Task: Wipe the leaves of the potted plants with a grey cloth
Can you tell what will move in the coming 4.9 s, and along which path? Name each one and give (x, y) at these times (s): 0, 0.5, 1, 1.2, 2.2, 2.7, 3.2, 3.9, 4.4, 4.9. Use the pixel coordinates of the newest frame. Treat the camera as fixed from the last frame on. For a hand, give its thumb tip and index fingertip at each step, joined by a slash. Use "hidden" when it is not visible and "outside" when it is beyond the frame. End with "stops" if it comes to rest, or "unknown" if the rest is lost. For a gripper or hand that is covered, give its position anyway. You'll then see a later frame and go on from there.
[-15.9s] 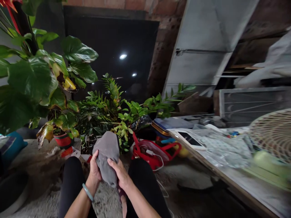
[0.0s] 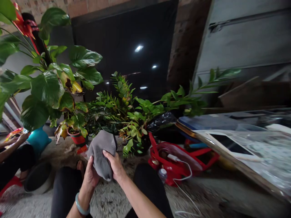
grey cloth: (103, 153) (101, 154) (89, 124) (100, 150) (100, 144) (98, 141) (97, 139) (100, 157) (102, 160) (96, 133)
left hand: (93, 156)/(96, 151) (102, 157)/(99, 153) (88, 127)/(85, 125) (97, 143)/(97, 142) (96, 136)/(97, 136) unknown

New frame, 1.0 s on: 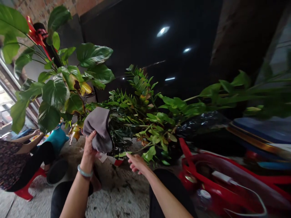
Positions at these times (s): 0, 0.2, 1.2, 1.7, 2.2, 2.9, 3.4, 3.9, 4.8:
grey cloth: (99, 128) (112, 158) (111, 151) (109, 147) (108, 144) (111, 166) (113, 171) (107, 138) (103, 126)
left hand: (97, 132)/(95, 129) (108, 150)/(108, 148) (107, 142)/(108, 141) unknown
right hand: (126, 153)/(130, 161) (131, 149)/(134, 152) (133, 146)/(132, 147) (137, 143)/(133, 142) (135, 144)/(133, 143) (122, 152)/(120, 146) (118, 164)/(116, 163) (131, 151)/(132, 155) (132, 151)/(133, 151)

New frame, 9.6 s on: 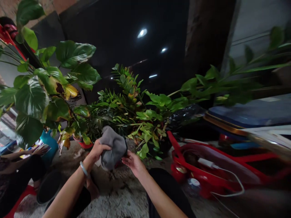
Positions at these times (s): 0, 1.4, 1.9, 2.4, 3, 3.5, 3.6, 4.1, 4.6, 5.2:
grey cloth: (113, 147) (97, 130) (88, 131) (94, 146) (93, 142) (99, 145) (93, 133) (93, 136) (99, 141) (96, 136)
left hand: (111, 146)/(110, 140) (97, 141)/(93, 135) (87, 136)/(85, 133) (90, 146)/(91, 144) (93, 143)/(92, 140) (95, 144)/(94, 139) (93, 136)/(92, 133) (91, 138)/(91, 134) (95, 141)/(95, 137) (95, 137)/(94, 134)

